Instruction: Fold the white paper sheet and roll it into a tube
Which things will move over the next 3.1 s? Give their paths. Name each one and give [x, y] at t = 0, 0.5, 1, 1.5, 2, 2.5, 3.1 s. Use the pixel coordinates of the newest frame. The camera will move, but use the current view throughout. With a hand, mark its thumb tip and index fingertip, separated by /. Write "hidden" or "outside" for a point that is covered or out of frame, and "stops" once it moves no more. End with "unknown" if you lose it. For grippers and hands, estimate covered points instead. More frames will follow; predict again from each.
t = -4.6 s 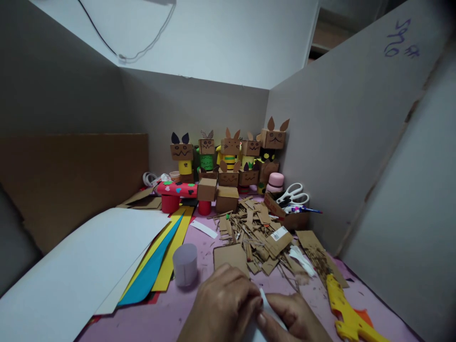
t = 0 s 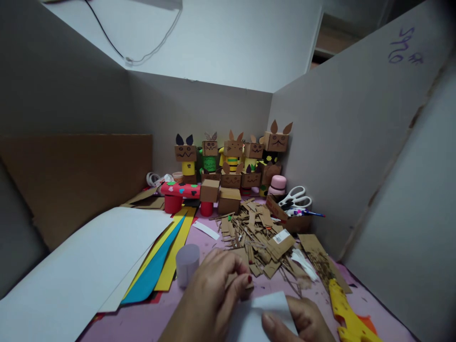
white paper sheet: [259, 320] [271, 326] outside outside outside outside outside
left hand: [249, 275]/[249, 295] [262, 292]/[254, 324] outside outside outside outside outside

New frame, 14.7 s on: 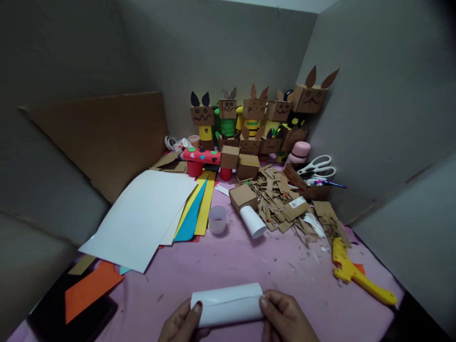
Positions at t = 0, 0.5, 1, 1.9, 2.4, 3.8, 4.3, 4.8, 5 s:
white paper sheet: [227, 305] [228, 304] [226, 307] [241, 297] [244, 296] [234, 305] [233, 307] [233, 303] [232, 303]
right hand: [259, 292]/[255, 313] [262, 286]/[253, 303] [253, 291]/[254, 313] [257, 291]/[255, 309] [256, 290]/[254, 308] unknown

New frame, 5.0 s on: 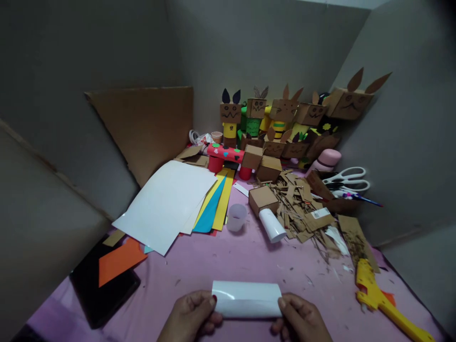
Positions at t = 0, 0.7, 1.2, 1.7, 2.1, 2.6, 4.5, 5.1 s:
white paper sheet: [247, 299] [248, 297] [248, 296] [247, 295] [247, 294] [247, 295] [254, 296] [252, 255]
left hand: [220, 293]/[220, 306] [224, 290]/[218, 303] [222, 283]/[214, 296] [223, 282]/[214, 293] [223, 281]/[215, 292] [224, 283]/[212, 295] [202, 314]/[224, 299] [211, 265]/[227, 258]
right hand: [277, 296]/[271, 314] [279, 294]/[270, 310] [274, 288]/[271, 308] [272, 285]/[270, 304] [272, 284]/[271, 302] [272, 283]/[270, 302] [306, 306]/[288, 298] [292, 259]/[281, 255]

